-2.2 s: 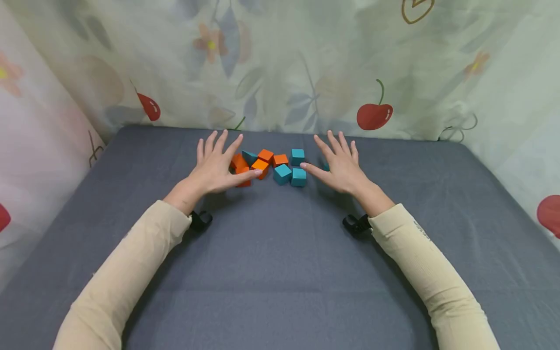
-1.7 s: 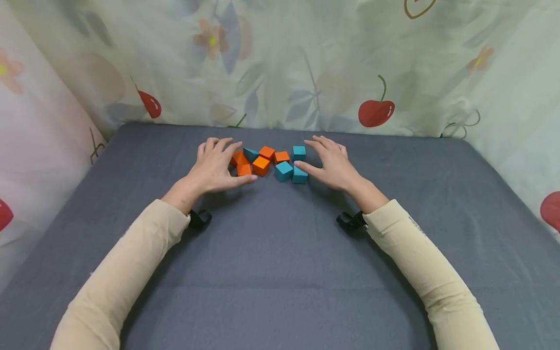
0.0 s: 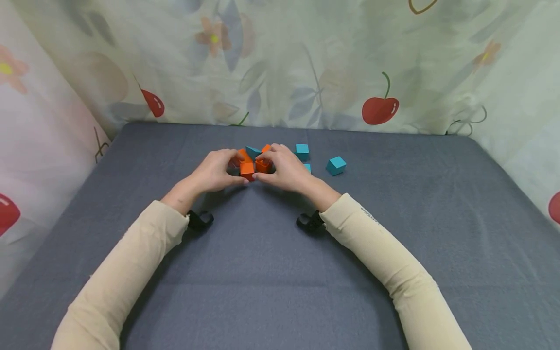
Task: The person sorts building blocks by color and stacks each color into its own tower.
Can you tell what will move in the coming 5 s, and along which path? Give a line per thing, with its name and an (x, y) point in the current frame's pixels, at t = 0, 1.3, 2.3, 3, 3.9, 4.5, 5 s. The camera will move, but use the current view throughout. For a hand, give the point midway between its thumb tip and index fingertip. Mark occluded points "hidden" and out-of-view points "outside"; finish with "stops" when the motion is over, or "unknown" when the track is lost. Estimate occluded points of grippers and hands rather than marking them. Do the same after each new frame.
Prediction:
orange cube: (247, 170) (243, 172) (228, 187) stops
left hand: (247, 173) (241, 174) (228, 186) (226, 190) unknown
right hand: (256, 170) (249, 171) (235, 186) (233, 190) (245, 180) (258, 167) (263, 163)

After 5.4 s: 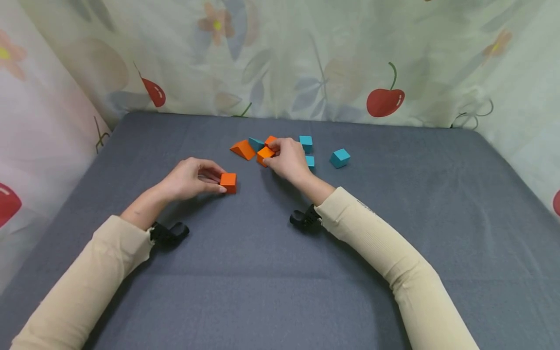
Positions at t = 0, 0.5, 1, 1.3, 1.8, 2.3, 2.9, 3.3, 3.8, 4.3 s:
orange cube: (265, 156) (260, 157) (254, 166) (248, 172) (245, 181) stops
right hand: (267, 154) (263, 156) (256, 163) (251, 169) (248, 178) (246, 180) (254, 164) (262, 154) (265, 145) (270, 142)

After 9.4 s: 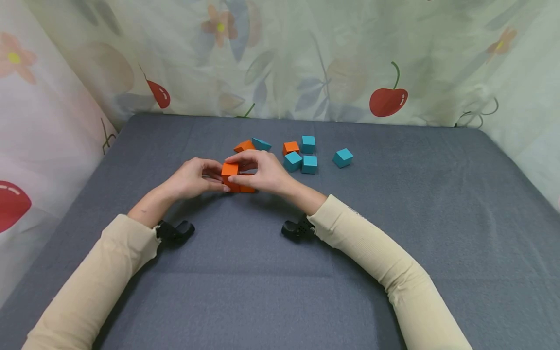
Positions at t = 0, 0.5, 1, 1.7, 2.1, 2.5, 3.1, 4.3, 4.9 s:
orange cube: (291, 147) (291, 147) (291, 147) (291, 147) (286, 148) (285, 148) (273, 147) (252, 168) (248, 172)
right hand: (231, 170) (243, 161) (265, 150) (278, 148) (282, 147) (282, 147) (273, 146) (253, 165) (249, 167)

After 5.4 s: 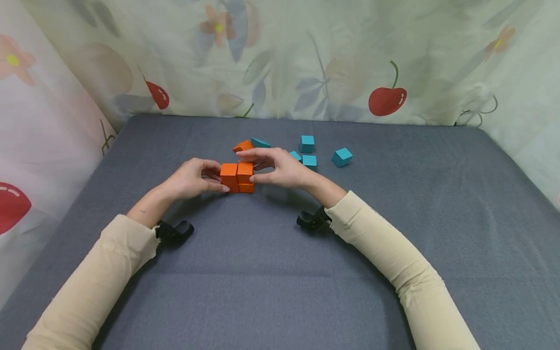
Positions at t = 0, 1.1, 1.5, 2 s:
right hand: (246, 167) (253, 154) (252, 152) (249, 149)

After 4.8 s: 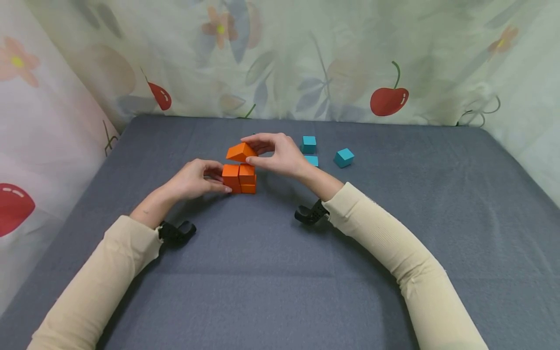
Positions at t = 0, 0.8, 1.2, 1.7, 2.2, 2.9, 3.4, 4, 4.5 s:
orange triangular block: (242, 153) (239, 164) (239, 165) (239, 166) (246, 164) stops
left hand: (233, 182) (233, 182) (233, 182) (234, 182) (239, 170) (254, 152) (272, 148) (294, 152) (302, 159)
right hand: (246, 152) (243, 161) (243, 162) (243, 162) (258, 155) (287, 151) (302, 153) (311, 156) (313, 159)

